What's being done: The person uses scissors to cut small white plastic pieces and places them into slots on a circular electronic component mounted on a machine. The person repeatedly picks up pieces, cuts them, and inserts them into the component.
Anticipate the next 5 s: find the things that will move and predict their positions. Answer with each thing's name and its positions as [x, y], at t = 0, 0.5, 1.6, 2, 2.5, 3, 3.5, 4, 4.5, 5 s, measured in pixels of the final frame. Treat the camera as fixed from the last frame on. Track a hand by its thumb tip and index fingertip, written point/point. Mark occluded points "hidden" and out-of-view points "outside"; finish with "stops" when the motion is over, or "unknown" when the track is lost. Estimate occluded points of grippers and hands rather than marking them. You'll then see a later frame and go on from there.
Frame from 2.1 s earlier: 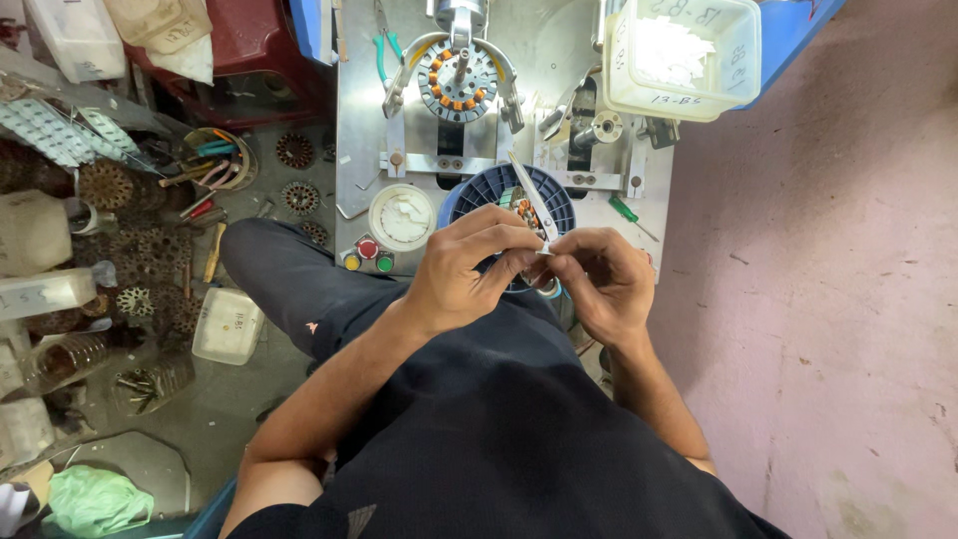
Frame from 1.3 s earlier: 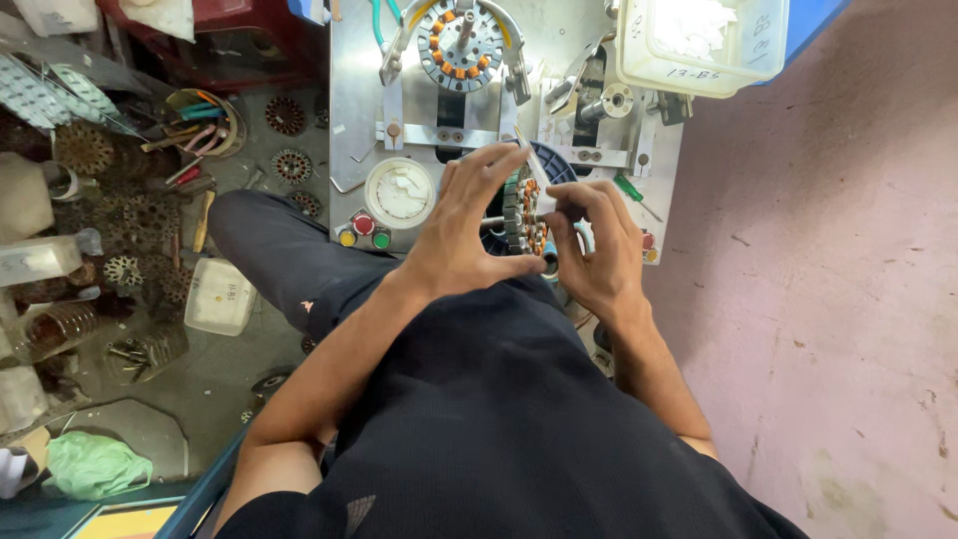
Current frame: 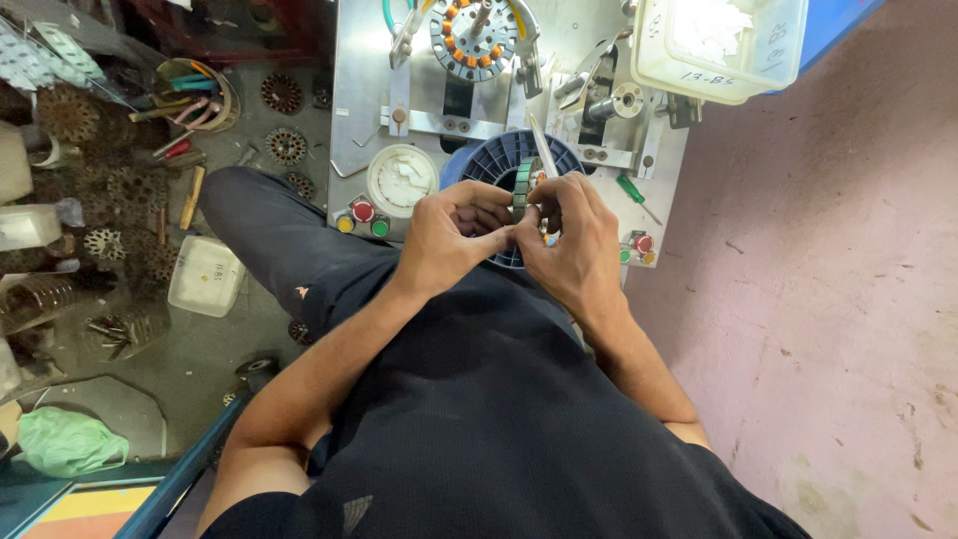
blue-handled scissors: [549, 166] [549, 166] [549, 166] [549, 166] [549, 166] [575, 199] [610, 243] [568, 251] [571, 250] [581, 218]
green stator with copper coils and shaft: [524, 199] [521, 208] [533, 206] [538, 197] [550, 222] stops
small white plastic piece: hidden hidden hidden hidden [569, 189] [529, 175] [531, 135] [526, 138] [526, 144] [552, 188]
left hand: [516, 232]/[513, 201] [505, 208]/[511, 197] [504, 206]/[501, 196] [493, 199]/[489, 189] [565, 193]/[562, 170] [538, 186]/[538, 162] [547, 145]/[542, 119] [540, 146]/[531, 124] [541, 152]/[531, 132] [550, 191]/[546, 171]
right hand: [531, 209]/[537, 197] [531, 208]/[533, 199] [691, 44]/[702, 4] [726, 18]/[712, 10] [570, 199]/[583, 186] [561, 251]/[585, 232] [566, 310]/[566, 267] [543, 310]/[549, 280] [552, 308]/[557, 281] [563, 262]/[574, 241]

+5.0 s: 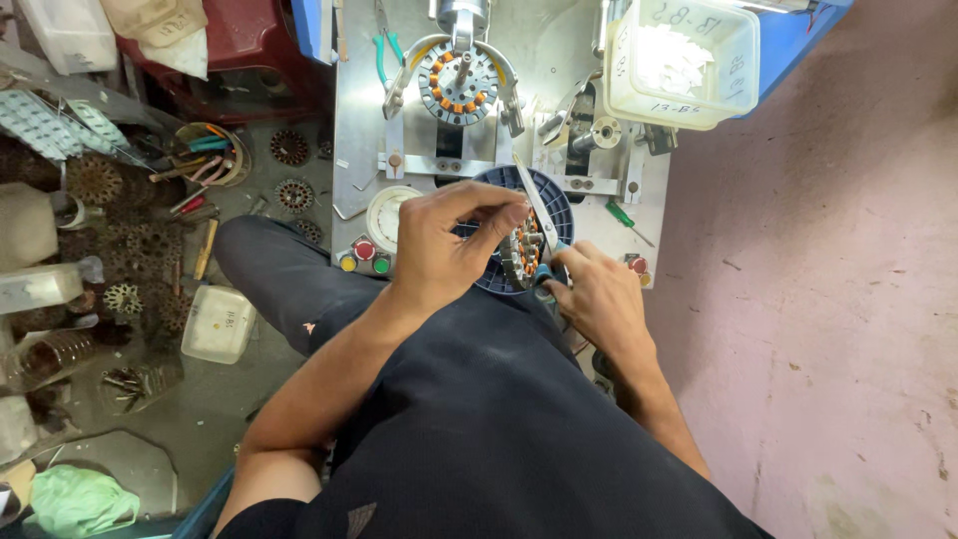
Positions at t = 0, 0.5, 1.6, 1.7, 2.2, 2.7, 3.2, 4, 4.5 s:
blue-handled scissors: [549, 231] [532, 201] stops
green stator with copper coils and shaft: [521, 246] [521, 246] [509, 238] [508, 236] [509, 233] [508, 231] [501, 234] [494, 232] [492, 230]
small white plastic piece: [524, 207] [544, 251] [520, 212] [516, 215] hidden hidden hidden hidden hidden
left hand: [521, 209]/[517, 192] [542, 256]/[538, 242] [535, 290]/[520, 180] [534, 291]/[519, 188] [538, 281]/[517, 194] [537, 273]/[516, 195] [531, 272]/[512, 200] [486, 242]/[490, 236] [486, 244]/[489, 240]
right hand: [549, 280]/[558, 259] [560, 254]/[560, 245] [525, 223]/[530, 205] [521, 224]/[525, 209] [520, 234]/[514, 221] [518, 242]/[509, 225] [515, 246]/[516, 229] stops

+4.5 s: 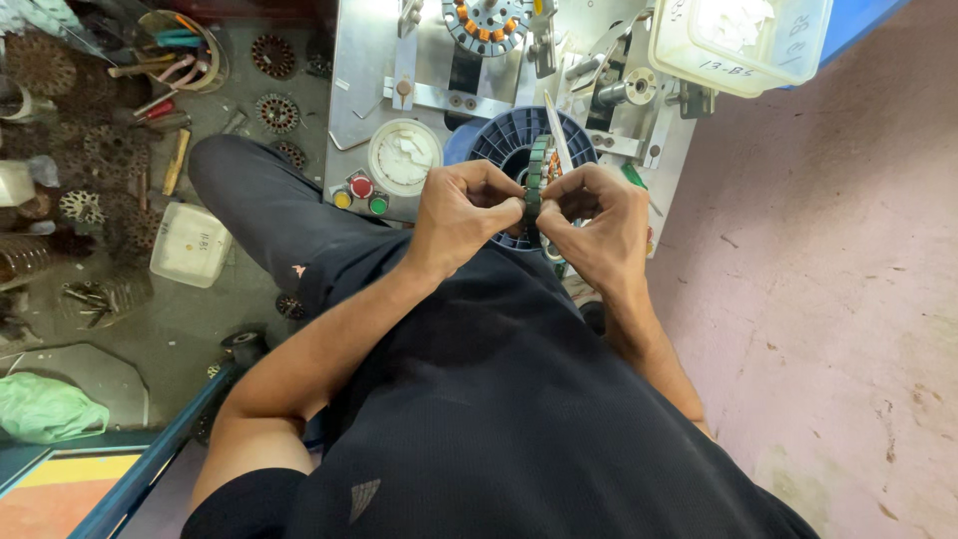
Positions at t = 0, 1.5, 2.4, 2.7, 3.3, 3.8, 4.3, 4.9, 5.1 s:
blue-handled scissors: [564, 159] [564, 159] [577, 182] [621, 199] [586, 233] [604, 186] [593, 174] stops
green stator with copper coils and shaft: [536, 189] [552, 184] [583, 221] stops
small white plastic piece: hidden hidden [582, 179] [570, 138] [583, 129] [585, 144] [591, 214] [558, 229] [552, 228]
left hand: [518, 201]/[522, 196] [527, 202]/[527, 194] [587, 191]/[580, 168] [586, 149]/[573, 120] [597, 137]/[590, 114] [597, 164]/[590, 131] [590, 218]/[585, 203] [546, 237]/[549, 231] [542, 233]/[543, 230]
right hand: [549, 201]/[551, 192] [555, 202]/[564, 193] [570, 243]/[596, 228] [613, 258]/[615, 233] [565, 302]/[571, 276] [593, 238]/[617, 223] [600, 224]/[604, 211] [562, 234]/[573, 216] [552, 230]/[560, 210]

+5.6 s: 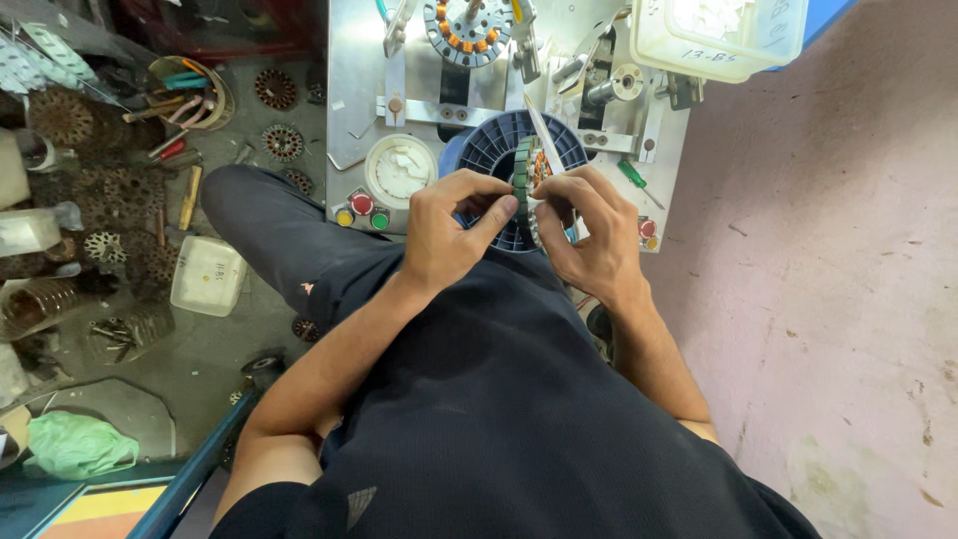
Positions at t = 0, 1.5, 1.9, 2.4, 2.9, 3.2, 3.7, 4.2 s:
small white plastic piece: [531, 196] [537, 230] [535, 230] [531, 197] hidden hidden hidden hidden
left hand: [511, 199]/[509, 187] [528, 242]/[524, 231] [528, 240]/[525, 233] [511, 211]/[510, 190] [512, 209]/[512, 189] stops
right hand: [543, 203]/[541, 188] [547, 242]/[554, 217] [540, 236]/[541, 211] [540, 201]/[541, 186] [537, 206]/[533, 191] [535, 197]/[536, 187] [532, 207]/[528, 183] [532, 206]/[533, 192]

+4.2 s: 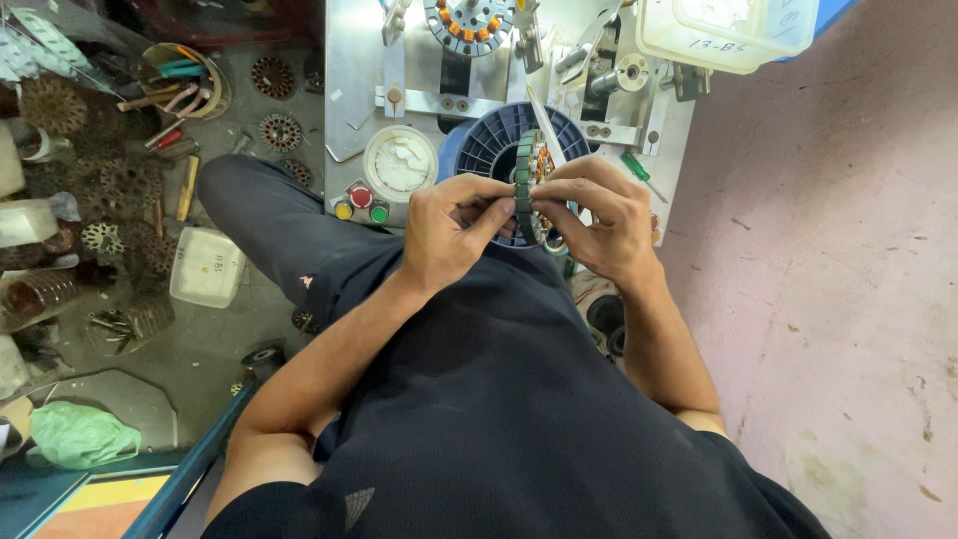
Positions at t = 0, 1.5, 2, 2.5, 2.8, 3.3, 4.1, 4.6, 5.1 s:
blue-handled scissors: [557, 154] [557, 154] [557, 154] [557, 154] [557, 154] [557, 154] [557, 154] [576, 172] [637, 201]
green stator with copper coils and shaft: [527, 184] [546, 186] [547, 184] [558, 176] [543, 179] [533, 185] [582, 187] stops
small white plastic piece: hidden hidden hidden hidden hidden hidden [572, 215] [543, 160] [533, 99]
left hand: [511, 200]/[514, 190] [518, 190]/[518, 191] [518, 193]/[518, 193] [520, 202]/[544, 166] [518, 201]/[536, 169] [518, 205]/[535, 170] [559, 220]/[563, 207] [542, 163]/[546, 142] [547, 107]/[539, 79]

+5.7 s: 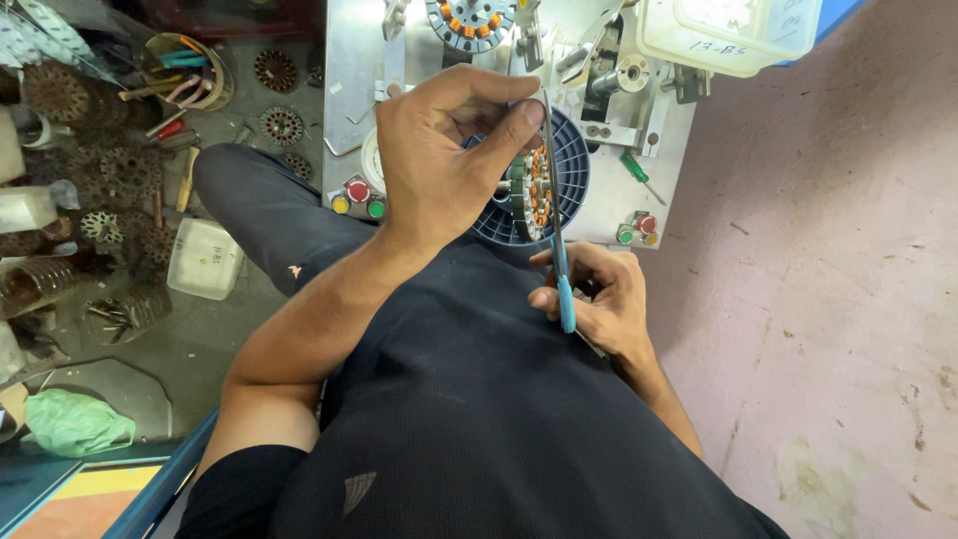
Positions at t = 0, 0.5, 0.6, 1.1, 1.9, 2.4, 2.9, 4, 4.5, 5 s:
blue-handled scissors: [555, 217] [573, 218] [584, 197] [554, 156] stops
green stator with copper coils and shaft: [530, 190] [530, 190] [530, 190] [530, 190] [530, 190] [530, 190] [517, 183] [514, 168] [499, 184] [485, 185]
small white plastic piece: [533, 99] [534, 102] [534, 103] [549, 205] [560, 212] [542, 211] [531, 173] hidden hidden hidden
left hand: [535, 106]/[534, 86] [543, 112]/[540, 90] [547, 118]/[542, 92] [547, 188]/[564, 163] [553, 219]/[551, 208] [532, 222]/[533, 213] [543, 242]/[530, 122] [517, 187]/[515, 171] [507, 186]/[513, 177] [503, 190]/[504, 183]
right hand: [527, 300]/[540, 264] [543, 285]/[556, 257] [555, 260]/[576, 241] [560, 220]/[571, 195] [567, 219]/[577, 207] [545, 213]/[551, 191] [537, 175]/[534, 161] [533, 179]/[537, 169] [537, 183]/[537, 175] [532, 189]/[526, 180]

